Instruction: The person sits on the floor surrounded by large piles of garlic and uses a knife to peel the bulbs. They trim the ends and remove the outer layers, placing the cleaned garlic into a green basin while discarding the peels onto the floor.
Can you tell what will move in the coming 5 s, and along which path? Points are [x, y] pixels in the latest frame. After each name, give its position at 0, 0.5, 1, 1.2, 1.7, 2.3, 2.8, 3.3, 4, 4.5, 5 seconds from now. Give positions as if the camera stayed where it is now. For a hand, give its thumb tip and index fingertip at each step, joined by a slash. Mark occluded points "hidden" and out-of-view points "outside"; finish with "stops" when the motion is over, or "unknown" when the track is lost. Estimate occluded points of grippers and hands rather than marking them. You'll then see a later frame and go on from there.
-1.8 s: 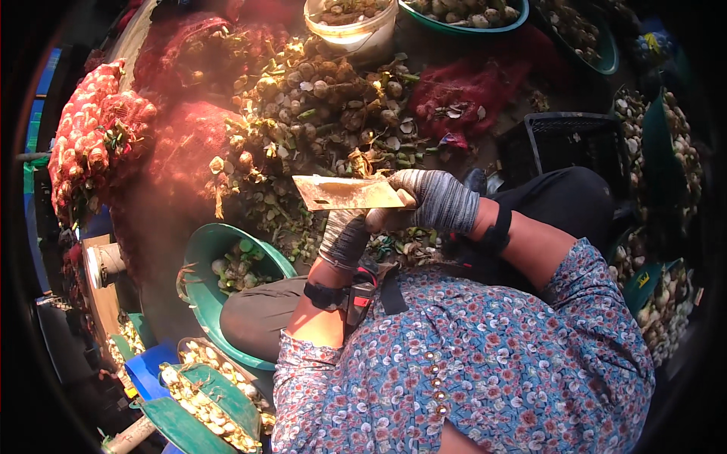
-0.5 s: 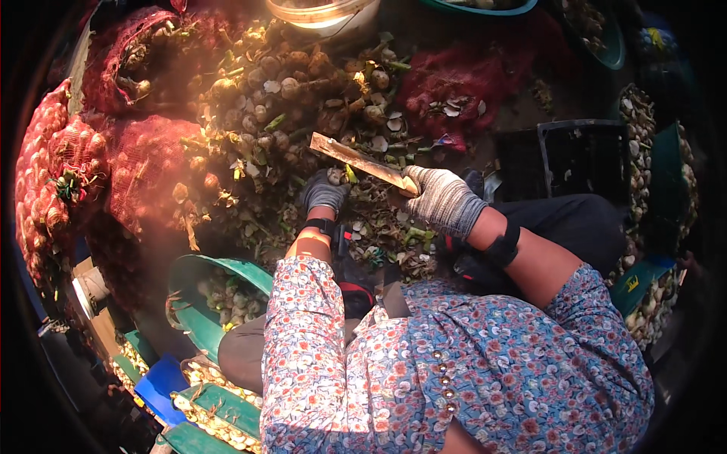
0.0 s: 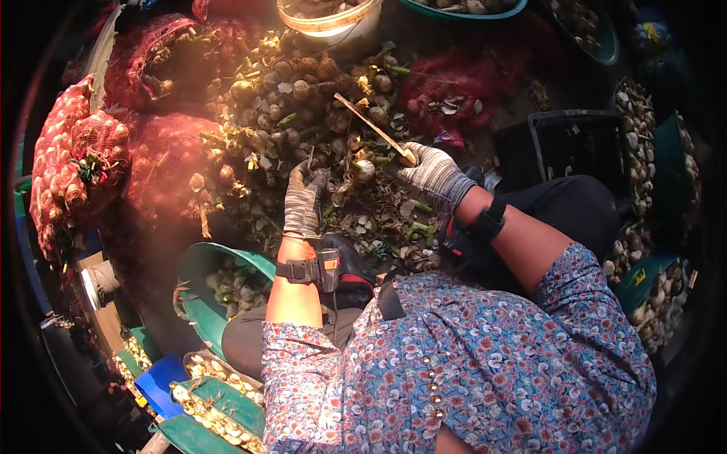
steel cleaver with wooden handle: [374, 128] [400, 97] [397, 83] [375, 134] [380, 166] [382, 117] [344, 243] [359, 228] [378, 105] [361, 155] [399, 163]
white garlic bulb with green stalk: [363, 170] [363, 170] [358, 183] [355, 189] [349, 202] [342, 185] [342, 200] [348, 216] hidden hidden hidden
garlic bulb with short green stalk: [341, 149] [341, 149] [341, 149] [341, 149] [341, 149] [341, 149] [341, 149] [341, 149] [341, 149] [343, 168] [345, 190]
left hand: [321, 172]/[315, 163] [380, 182]/[356, 179] [405, 172]/[404, 160] [392, 175]/[392, 165] [359, 209]/[360, 195] [358, 220]/[335, 173] [358, 224]/[355, 207] [371, 237]/[351, 209] [311, 198]/[306, 184] [381, 156]/[376, 148] [360, 193]/[357, 183]
right hand: [390, 171]/[394, 163] [403, 154]/[406, 151] [409, 137]/[414, 134] [402, 177]/[406, 162] [422, 193]/[421, 180] [376, 171]/[380, 176] [408, 235]/[403, 219] [411, 203]/[409, 194] [402, 149]/[408, 136] [404, 180]/[407, 164] [425, 186]/[425, 174]

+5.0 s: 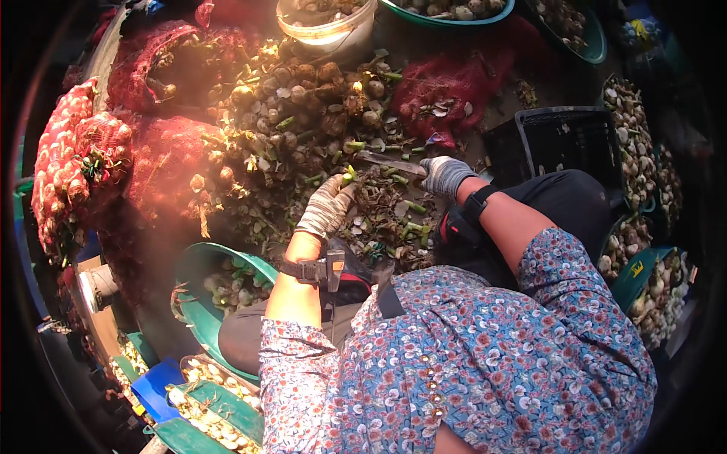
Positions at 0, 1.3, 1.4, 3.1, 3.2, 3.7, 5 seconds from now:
steel cleaver with wooden handle: [392, 163] [345, 226] [352, 225] [510, 3] outside outside [375, 168]
garlic bulb with short green stalk: [341, 188] [347, 195] [347, 202] hidden hidden hidden hidden
left hand: [355, 191]/[352, 182] [353, 207]/[351, 187] [364, 215]/[352, 190] [387, 78]/[383, 73] [380, 91]/[382, 86] [331, 167]/[335, 156] [339, 217]/[337, 206]
right hand: [417, 185]/[417, 174] [401, 214]/[399, 208] [401, 209]/[398, 202] [489, 43]/[481, 56] [488, 36]/[480, 49] [466, 37]/[459, 52] [406, 191]/[404, 177]

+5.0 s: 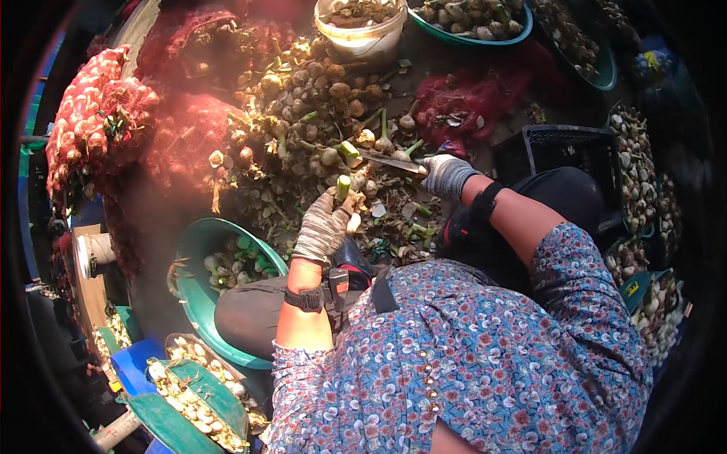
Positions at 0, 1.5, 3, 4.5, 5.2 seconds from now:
steel cleaver with wooden handle: [390, 162] [362, 228] [348, 213] [444, 71] [402, 156]
garlic bulb with thick green stalk: [344, 201] [363, 199] [345, 196] hidden hidden
round white garlic bulb with green stalk: [400, 157] [400, 157] [400, 157] hidden [349, 178]
left hand: [351, 201]/[350, 193] [350, 198]/[366, 190] [366, 217]/[361, 193] [411, 160]/[400, 153] [359, 186]/[354, 177]
right hand: [416, 187]/[415, 175] [408, 209]/[411, 205] [397, 210]/[394, 199] [436, 110]/[442, 115] [418, 177]/[424, 170]

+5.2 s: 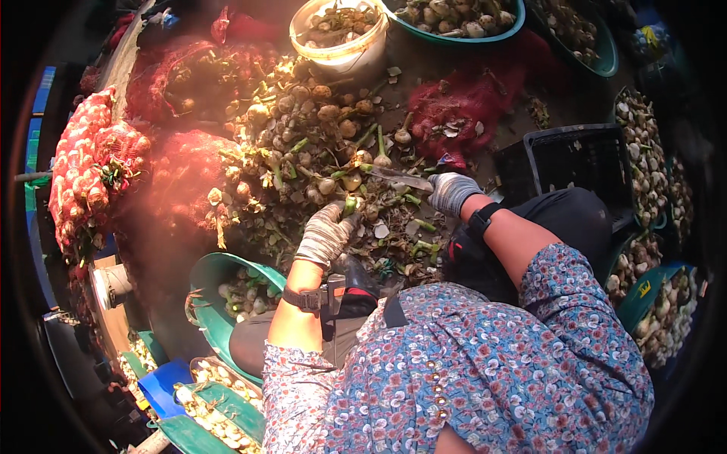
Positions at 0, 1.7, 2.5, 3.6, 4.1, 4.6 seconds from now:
steel cleaver with wooden handle: [400, 178] [359, 256] [412, 84] [379, 179] [394, 131] [346, 234]
round white garlic bulb with green stalk: [344, 213] [354, 228] hidden hidden hidden hidden
garlic bulb with long green stalk: [382, 161] [382, 161] [382, 161] [362, 222] [357, 201] [347, 205]
left hand: [357, 216]/[351, 206] [354, 243]/[349, 219] [365, 175]/[354, 164] [369, 214]/[370, 203] [353, 221]/[349, 186] [359, 222]/[362, 207]
right hand: [418, 200]/[424, 190] [401, 235]/[397, 227] [408, 138]/[420, 142] [414, 204]/[417, 196] [386, 182]/[388, 188] [402, 234]/[399, 223]

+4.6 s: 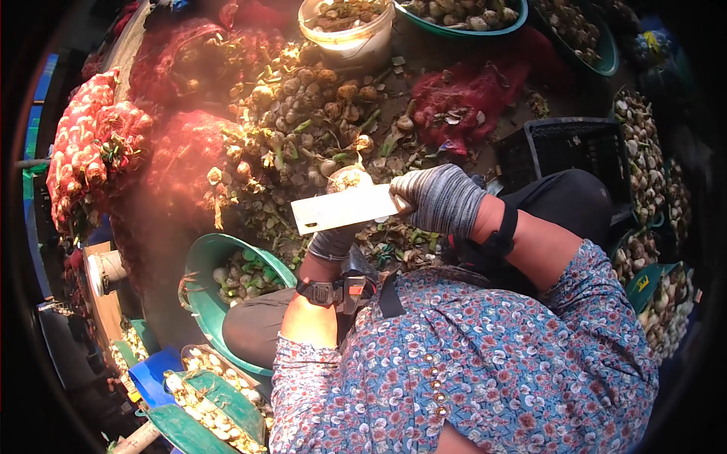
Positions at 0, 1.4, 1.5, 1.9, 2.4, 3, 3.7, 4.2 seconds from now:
steel cleaver with wooden handle: [348, 208] [469, 54] [469, 59] [402, 101] [389, 137] [384, 123] [357, 231] [397, 128]
garlic bulb with thin dry stalk: [404, 123] [404, 123] [404, 123] [388, 138] [353, 172] [360, 170] [359, 198] [271, 231]
left hand: [360, 201]/[364, 185] [397, 120]/[392, 116] [403, 118]/[394, 113] [399, 131]/[403, 125] [356, 186]/[358, 176] [369, 190]/[364, 154] [356, 211]/[358, 190] [297, 251]/[277, 214]
right hand: [405, 210]/[402, 198] [441, 97]/[443, 106] [442, 100]/[443, 108] [416, 139]/[424, 135] [411, 173]/[412, 159] [381, 171]/[386, 170] [403, 209]/[401, 203] [430, 154]/[431, 144]

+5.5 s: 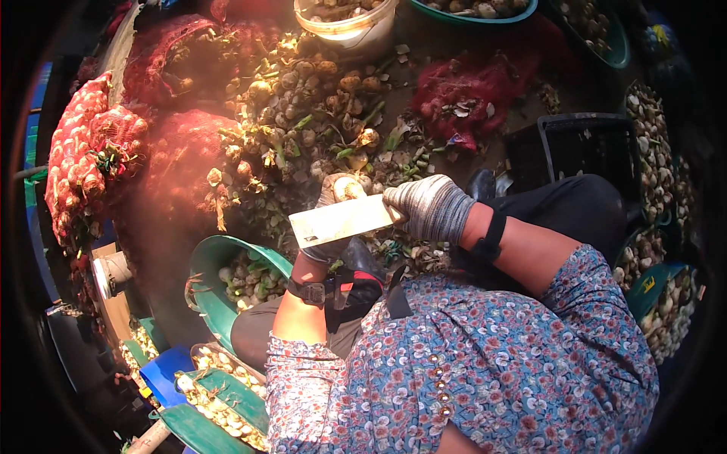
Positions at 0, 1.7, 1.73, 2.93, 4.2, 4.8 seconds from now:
steel cleaver with wooden handle: [344, 220] [349, 199] [349, 205] [354, 184] [380, 129] [357, 196]
large garlic bulb with stringy stalk: hidden hidden hidden [333, 167] [356, 208] [346, 215]
left hand: [361, 205]/[351, 181] [381, 211]/[376, 189] [377, 211]/[373, 191] [349, 180]/[341, 164] [389, 236]/[349, 182] [368, 217]/[363, 196]
right hand: [398, 218]/[393, 208] [395, 223]/[383, 194] [398, 221]/[386, 194] [402, 200]/[398, 185] [393, 184]/[393, 175] [406, 215]/[407, 196]

